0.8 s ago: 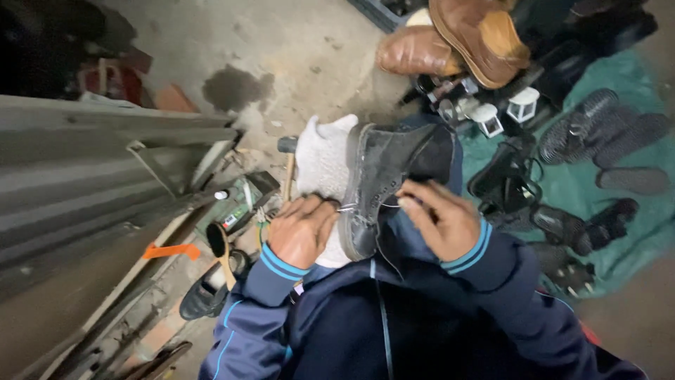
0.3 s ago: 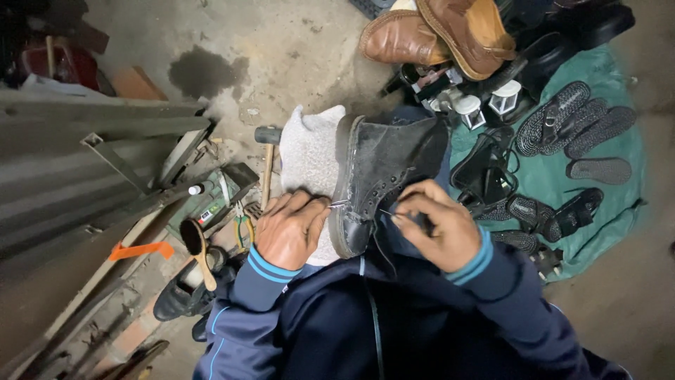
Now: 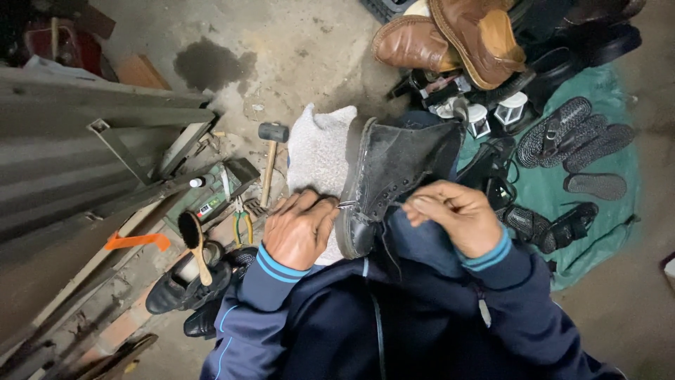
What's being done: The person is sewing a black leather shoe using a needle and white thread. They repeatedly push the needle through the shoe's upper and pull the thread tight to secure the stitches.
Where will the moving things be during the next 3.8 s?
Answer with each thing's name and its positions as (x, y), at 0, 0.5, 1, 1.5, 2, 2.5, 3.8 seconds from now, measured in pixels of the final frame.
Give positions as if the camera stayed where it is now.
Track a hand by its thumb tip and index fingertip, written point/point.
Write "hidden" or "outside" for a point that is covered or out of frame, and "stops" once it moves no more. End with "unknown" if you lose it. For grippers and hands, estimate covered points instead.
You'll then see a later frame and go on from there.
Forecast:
sewing needle (hook awl): (343, 206) (343, 205) (336, 207) (311, 218) (308, 224) (321, 219) (322, 235)
white thread: (397, 204) (352, 202) (349, 201) (343, 204) (343, 208) stops
left hand: (335, 209)/(334, 209) (340, 209)/(331, 213) (341, 210)/(330, 215) (323, 224)/(296, 217) (315, 224)/(306, 237) (328, 223)/(330, 208) (321, 219)/(313, 235)
right hand: (421, 204)/(414, 204) (384, 202)/(386, 205) (386, 210)/(385, 215) (382, 207)/(384, 207) (419, 191)/(414, 187) (373, 207)/(391, 225) (373, 204)/(401, 233)

